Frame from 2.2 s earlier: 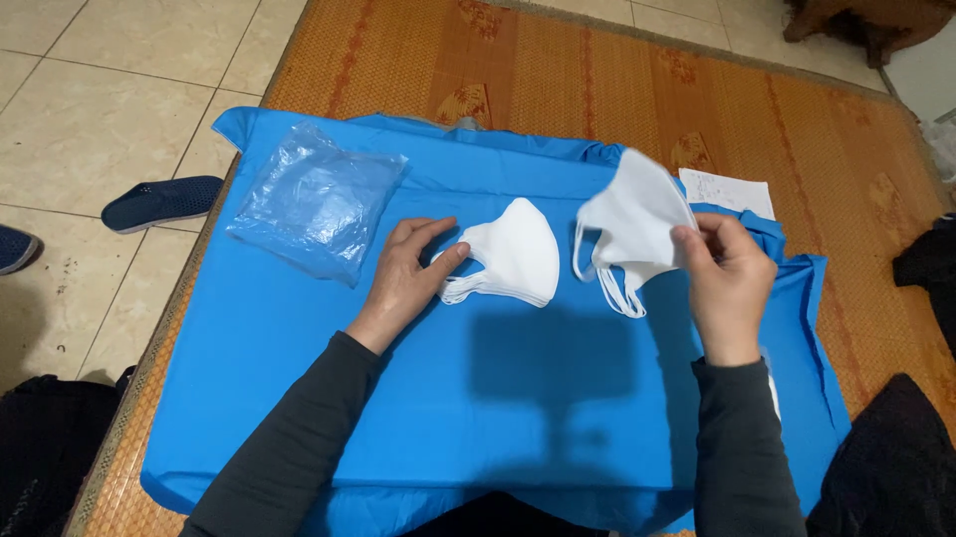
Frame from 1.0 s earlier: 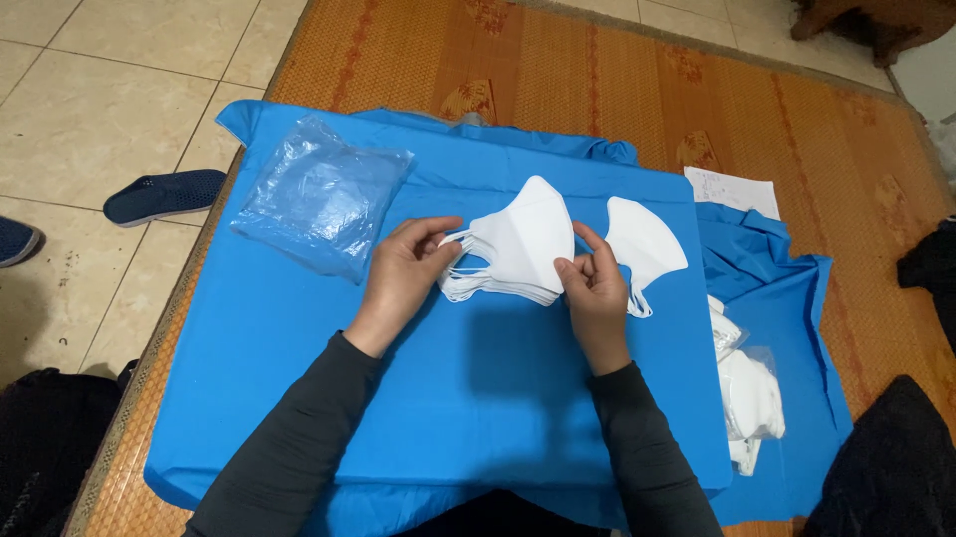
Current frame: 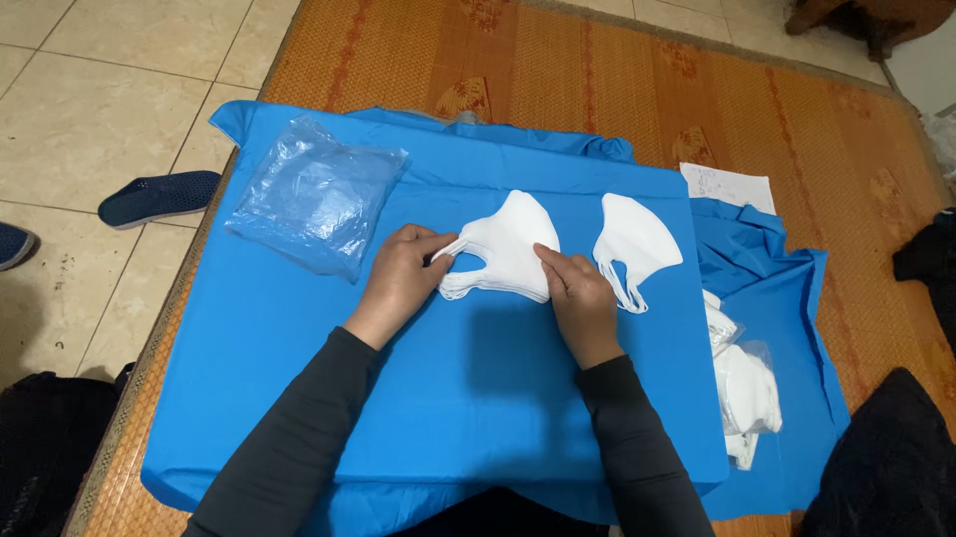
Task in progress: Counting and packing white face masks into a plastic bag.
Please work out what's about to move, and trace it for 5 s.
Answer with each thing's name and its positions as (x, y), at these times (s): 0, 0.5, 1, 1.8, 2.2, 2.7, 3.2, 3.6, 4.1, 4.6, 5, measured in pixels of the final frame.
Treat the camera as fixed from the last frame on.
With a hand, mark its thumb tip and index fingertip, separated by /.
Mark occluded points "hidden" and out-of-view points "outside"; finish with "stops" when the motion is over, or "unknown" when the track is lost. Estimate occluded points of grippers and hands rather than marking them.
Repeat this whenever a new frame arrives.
white face mask: (638, 236) (633, 236) (634, 231) (626, 208) (536, 224) (520, 236) stops
left hand: (449, 261)/(454, 238) (460, 240)/(446, 221) (457, 236)/(446, 221) (468, 240)/(459, 206) (465, 244)/(458, 198) (460, 251)/(453, 218) (450, 263)/(461, 233) (446, 262)/(461, 237) (462, 241)/(443, 215) stops
right hand: (549, 264)/(538, 244) (641, 256)/(675, 217) (642, 257)/(675, 217) (658, 229)/(665, 205) (580, 250)/(589, 208) (562, 253)/(570, 221) (553, 258)/(551, 230) (551, 261)/(542, 238) (642, 256)/(665, 221) (644, 260)/(678, 214) (646, 260)/(671, 218)

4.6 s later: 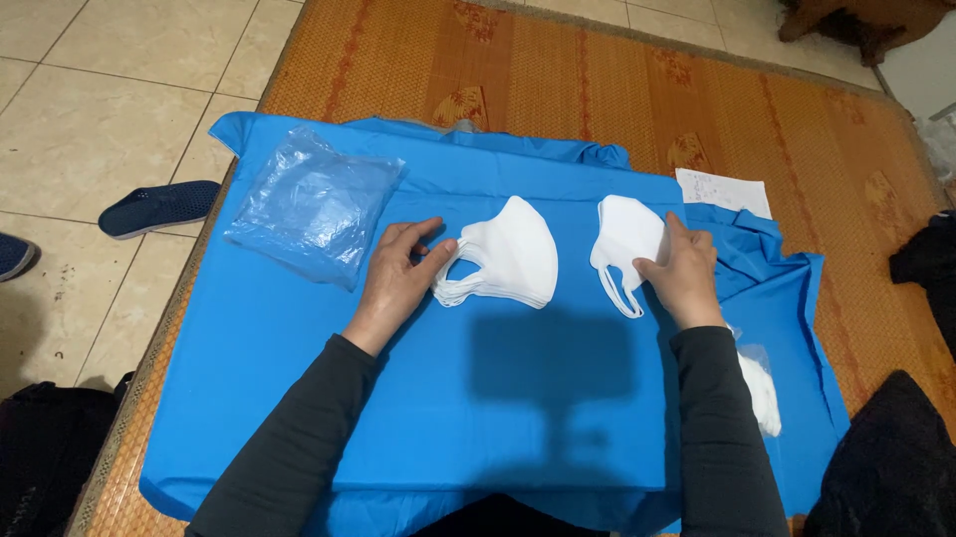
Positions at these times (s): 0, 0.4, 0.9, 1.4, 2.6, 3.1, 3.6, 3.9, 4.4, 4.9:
white face mask: (629, 234) (627, 236) (606, 219) (539, 230) (511, 247) (514, 246) (514, 246) (514, 246) (514, 246) hidden
white face mask: hidden hidden hidden (636, 238) (636, 238) (636, 238) (630, 239) (631, 236) (640, 239) (544, 228)
left hand: (455, 243)/(438, 221) (456, 242)/(438, 222) (466, 252)/(462, 207) (445, 238)/(441, 197) (444, 266)/(455, 241) (458, 263)/(448, 231) (457, 247)/(442, 228) (457, 246)/(442, 227) (462, 248)/(444, 225) (490, 284)/(473, 208)
right hand: (638, 264)/(671, 218) (640, 263)/(663, 221) (645, 239)/(652, 216) (583, 251)/(592, 214) (547, 261)/(539, 238) (604, 249)/(604, 225) (644, 263)/(674, 220) (642, 263)/(669, 225) (672, 246)/(676, 232) (600, 252)/(608, 211)

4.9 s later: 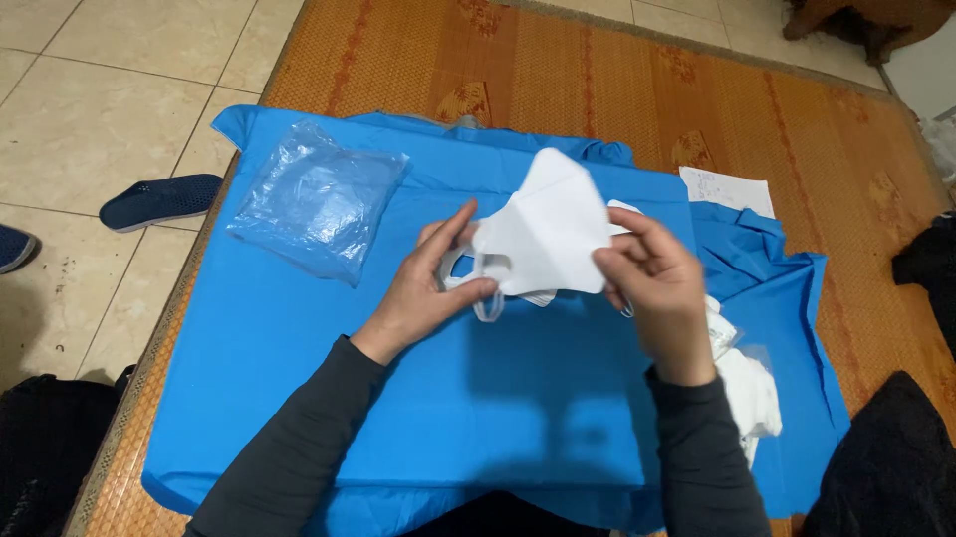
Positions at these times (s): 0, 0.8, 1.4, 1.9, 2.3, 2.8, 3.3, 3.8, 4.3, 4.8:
white face mask: (548, 227) (515, 239) (514, 243) (516, 243) (516, 243) (516, 243) hidden hidden hidden hidden
white face mask: hidden (632, 242) (632, 242) (632, 242) (632, 243) (638, 207) (537, 232) (517, 240) (513, 244) hidden
left hand: (493, 283)/(476, 206) (456, 260)/(461, 232) (441, 263)/(465, 239) (463, 252)/(445, 219) (460, 247)/(451, 211) (472, 254)/(474, 214) (448, 234)/(444, 194) (457, 252)/(460, 226) (452, 258)/(463, 229) (516, 232)/(478, 213)
right hand: (605, 252)/(613, 210) (558, 258)/(554, 226) (553, 265)/(538, 242) (634, 253)/(644, 223) (651, 261)/(678, 223) (668, 234)/(665, 228) (583, 254)/(591, 214) (559, 253)/(560, 223) (555, 260)/(542, 235) (554, 260)/(554, 234)

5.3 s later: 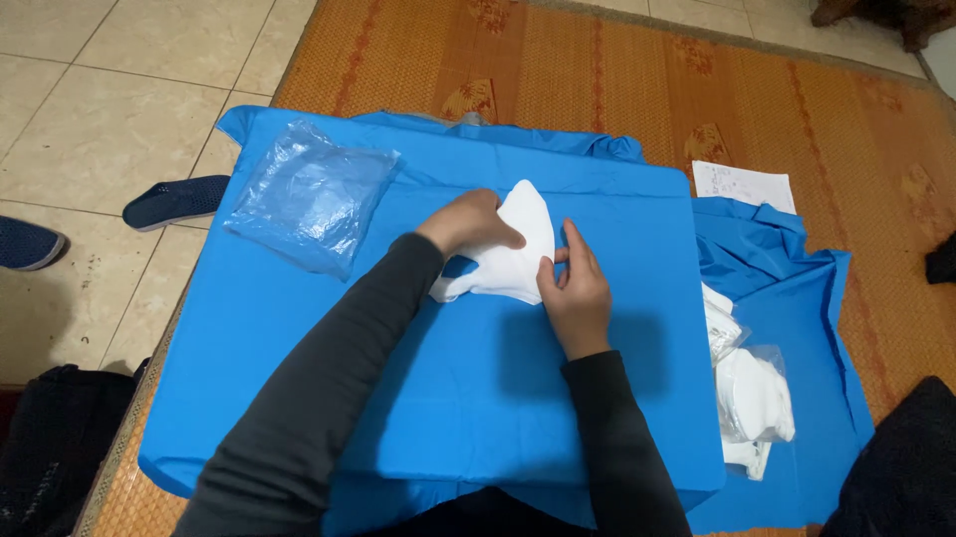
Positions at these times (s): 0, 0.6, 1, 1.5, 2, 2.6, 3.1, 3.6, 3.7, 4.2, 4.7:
stack of white face masks: (509, 249) (483, 294) (481, 298) (480, 298) (476, 298) (489, 316) (485, 325) (483, 326) (484, 326) (476, 324) (455, 315)
clear plastic bag: (314, 197) (314, 197) (314, 197) (314, 197) (314, 197) (314, 197) (314, 197) (314, 197) (326, 198) (456, 223) (459, 225)
left hand: (523, 243)/(495, 221) (481, 319)/(476, 264) (485, 321)/(472, 271) (486, 319)/(475, 276) (480, 318)/(469, 276) (444, 354)/(444, 287) (427, 368)/(419, 317) (270, 224)/(285, 169) (281, 216)/(294, 176) (428, 247)/(436, 234) (432, 259)/(441, 249)
right hand: (548, 261)/(569, 221) (503, 320)/(515, 253) (499, 332)/(534, 262) (494, 335)/(526, 260) (499, 351)/(524, 275) (525, 316)/(539, 257) (521, 319)/(536, 275) (517, 320)/(531, 275) (517, 320)/(531, 275) (509, 322)/(522, 270) (481, 312)/(494, 254)

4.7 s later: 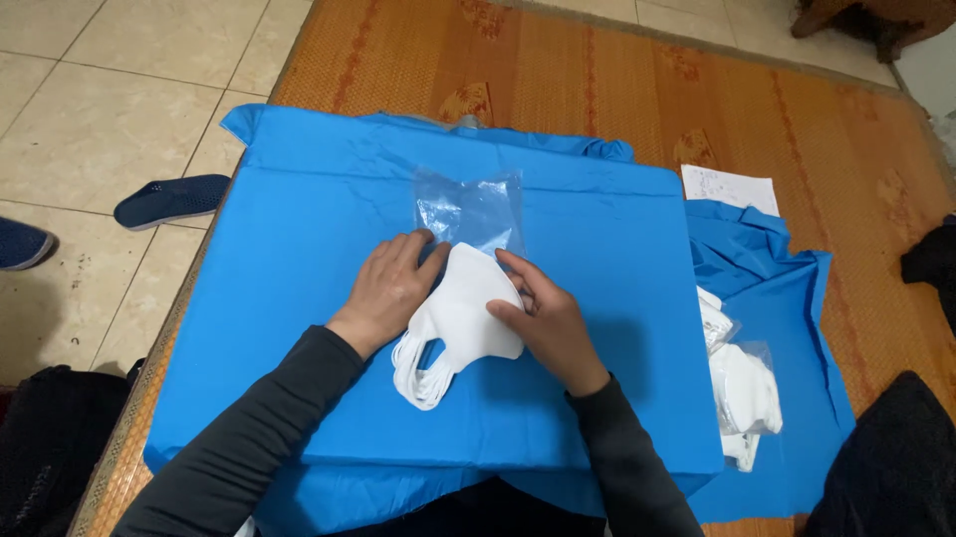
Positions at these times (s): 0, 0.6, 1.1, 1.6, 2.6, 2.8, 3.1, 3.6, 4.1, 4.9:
stack of white face masks: (468, 310) (466, 311) (463, 309) (474, 299) (465, 286) (465, 274) (469, 251) (465, 207) stops
clear plastic bag: (469, 221) (484, 228) (486, 229) (492, 228) (476, 226) (477, 222) (474, 216) (459, 214) stops
left hand: (438, 254)/(447, 245) (448, 239)/(446, 227) (446, 240)/(451, 222) (453, 264)/(429, 221) (445, 257)/(440, 258) (433, 251)/(437, 261) (422, 249)/(426, 256) (429, 262)/(413, 210) (410, 261)/(421, 210) (455, 259)/(422, 207)
right hand: (489, 308)/(501, 251) (485, 307)/(488, 266) (487, 317)/(464, 291) (503, 291)/(487, 267) (506, 302)/(470, 255) (514, 282)/(469, 244) (499, 258)/(455, 220) (470, 220)/(448, 169) (483, 251)/(468, 190) (464, 255)/(490, 207)

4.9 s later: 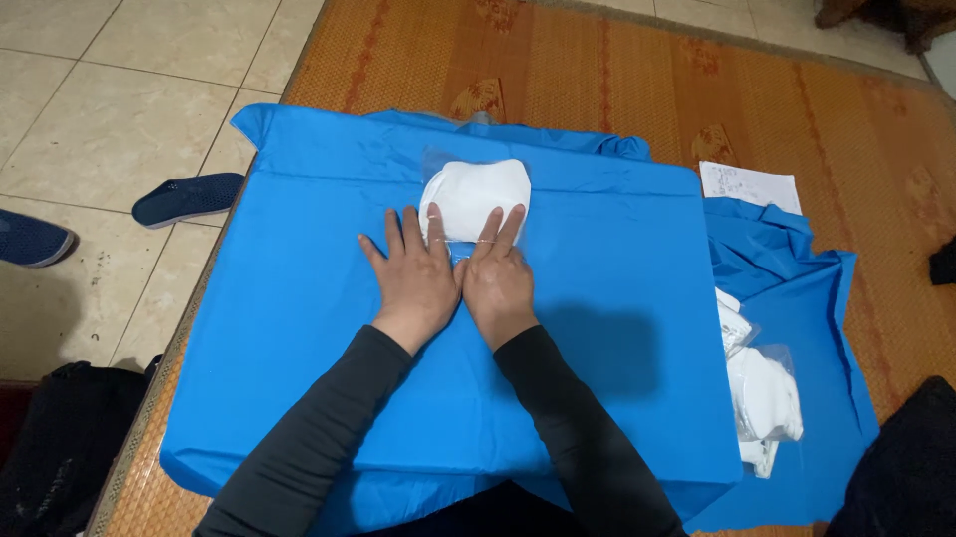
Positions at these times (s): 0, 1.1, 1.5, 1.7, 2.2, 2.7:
clear plastic bag: (475, 213) (480, 220) (484, 229) stops
left hand: (465, 261)/(432, 209) (454, 241)/(466, 200) (450, 263)/(460, 225) (450, 265)/(460, 235) (448, 258)/(455, 238) (444, 264)/(458, 245)
right hand: (473, 258)/(500, 209) (511, 256)/(499, 219) (494, 271)/(509, 232) (487, 262)/(501, 224) (498, 263)/(493, 231) (525, 309)/(502, 266)

